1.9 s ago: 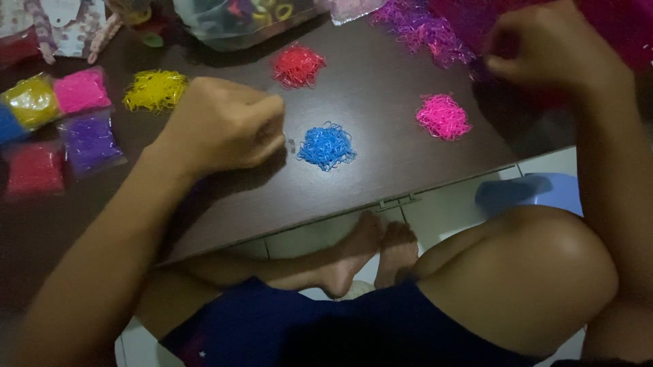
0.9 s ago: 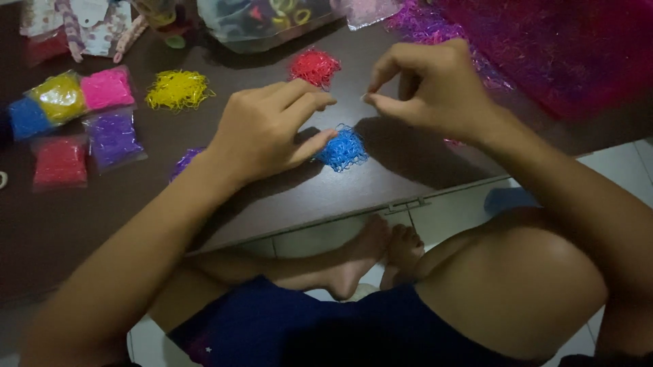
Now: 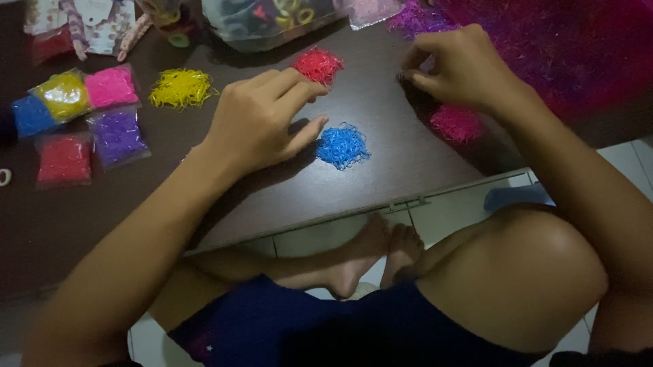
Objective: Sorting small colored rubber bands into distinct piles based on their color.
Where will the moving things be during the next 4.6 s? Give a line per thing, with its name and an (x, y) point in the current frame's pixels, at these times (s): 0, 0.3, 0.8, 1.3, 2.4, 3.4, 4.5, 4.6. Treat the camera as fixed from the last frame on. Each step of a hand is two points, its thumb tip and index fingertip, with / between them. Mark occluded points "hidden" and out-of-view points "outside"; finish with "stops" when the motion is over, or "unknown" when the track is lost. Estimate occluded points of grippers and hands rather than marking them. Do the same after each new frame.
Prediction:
small thin rubber band: (400, 76) (402, 78) (376, 91) (338, 110) hidden hidden hidden hidden
left hand: (321, 110)/(320, 88) (321, 110)/(319, 89) (327, 119)/(330, 90) (330, 115)/(331, 102) (223, 44)/(203, 33) (253, 69)/(233, 63) stops
right hand: (411, 74)/(409, 61) (415, 75)/(410, 70) (405, 81)/(399, 66) (341, 122)/(344, 108) (450, 27)/(451, 26) (431, 52)/(433, 45) (475, 43)/(470, 33) (467, 53)/(469, 37)

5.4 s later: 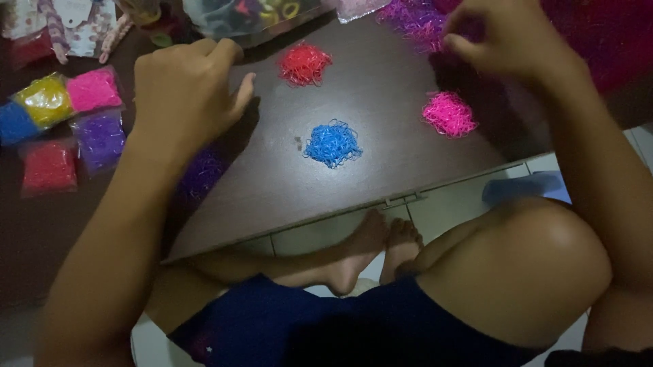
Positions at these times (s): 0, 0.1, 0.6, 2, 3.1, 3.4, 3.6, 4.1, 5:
left hand: (241, 66)/(220, 61) (242, 67)/(221, 58) (241, 67)/(220, 57) (241, 70)/(227, 56) (249, 78)/(237, 61) (248, 78)/(236, 62) (248, 78)/(237, 62) (249, 81)/(237, 63) (252, 84)/(239, 63)
right hand: (454, 42)/(448, 30) (446, 45)/(440, 34) (424, 65)/(413, 56) (463, 29)/(464, 23) (438, 41)/(437, 29) (446, 45)/(444, 32) (453, 51)/(448, 37) (461, 84)/(452, 74) (453, 85)/(437, 75)

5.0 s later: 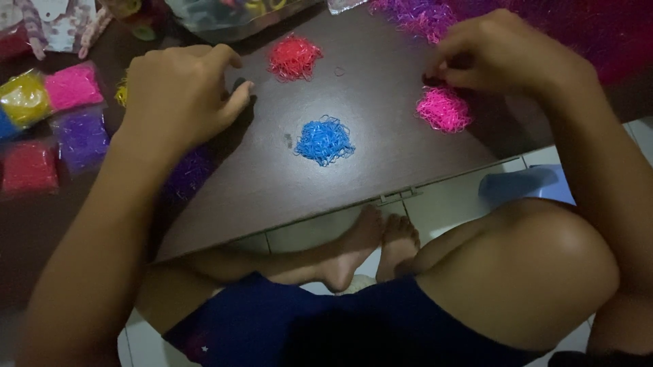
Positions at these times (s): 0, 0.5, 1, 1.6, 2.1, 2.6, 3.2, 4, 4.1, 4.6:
right hand: (449, 78)/(432, 68) (458, 80)/(449, 71) (466, 83)/(443, 75) (483, 28)/(484, 10) (539, 67)/(526, 63) (538, 69)/(518, 59) (461, 47)/(458, 14) (473, 34)/(468, 25) (472, 36)/(467, 28) (479, 41)/(476, 28)

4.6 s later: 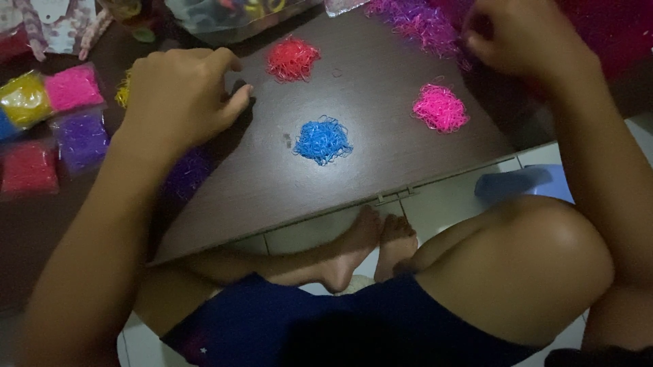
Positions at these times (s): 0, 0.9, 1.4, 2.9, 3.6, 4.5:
small dark rubber band: (337, 72) (337, 72) (337, 72) (337, 72) (337, 72) (346, 107)
right hand: (479, 40)/(476, 28) (471, 46)/(464, 35) (429, 40)/(429, 28) (480, 25)/(469, 17) (473, 24)/(476, 14) (347, 109)/(346, 102)

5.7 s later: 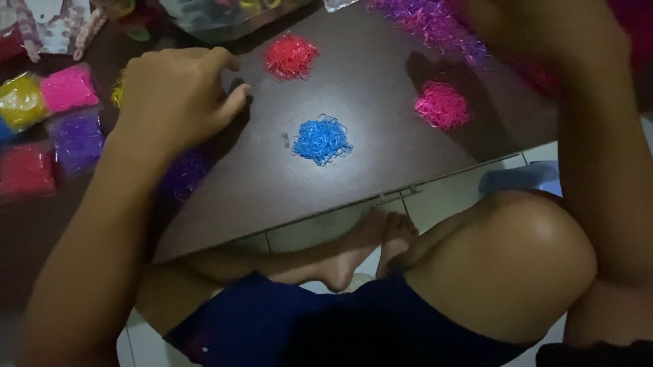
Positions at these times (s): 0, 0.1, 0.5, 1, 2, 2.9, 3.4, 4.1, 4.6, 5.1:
small purple rubber band: hidden hidden hidden hidden (407, 45) (306, 119) (223, 159) hidden hidden hidden
left hand: (238, 82)/(225, 61) (233, 77)/(221, 58) (206, 21)/(196, 32) (187, 33)/(178, 48) (201, 35)/(196, 52) (294, 129)/(296, 122) (216, 154)/(196, 168) (220, 87)/(209, 87) (216, 82)/(211, 78) (214, 82)/(220, 67)

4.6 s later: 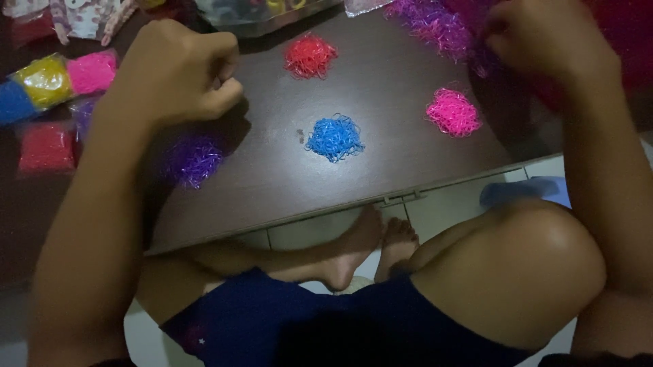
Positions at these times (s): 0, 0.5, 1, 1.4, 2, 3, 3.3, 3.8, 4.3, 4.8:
small pale pink rubber band: hidden hidden hidden hidden hidden hidden hidden (473, 42) (426, 47) (339, 110)
left hand: (227, 75)/(221, 71) (224, 75)/(231, 60) (221, 80)/(231, 61) (224, 82)/(234, 63) (224, 83)/(232, 64) (226, 84)/(233, 66) (226, 85)/(234, 68) (224, 85)/(233, 68) (264, 89)/(273, 60) (332, 120)/(336, 111)
right hand: (504, 40)/(492, 33) (516, 56)/(500, 45) (501, 43)/(495, 34) (487, 44)/(480, 34) (485, 44)/(485, 41) (487, 46)/(485, 37) (485, 46)/(486, 39) (495, 43)/(493, 44) (438, 57)/(441, 49) (353, 122)/(346, 114)

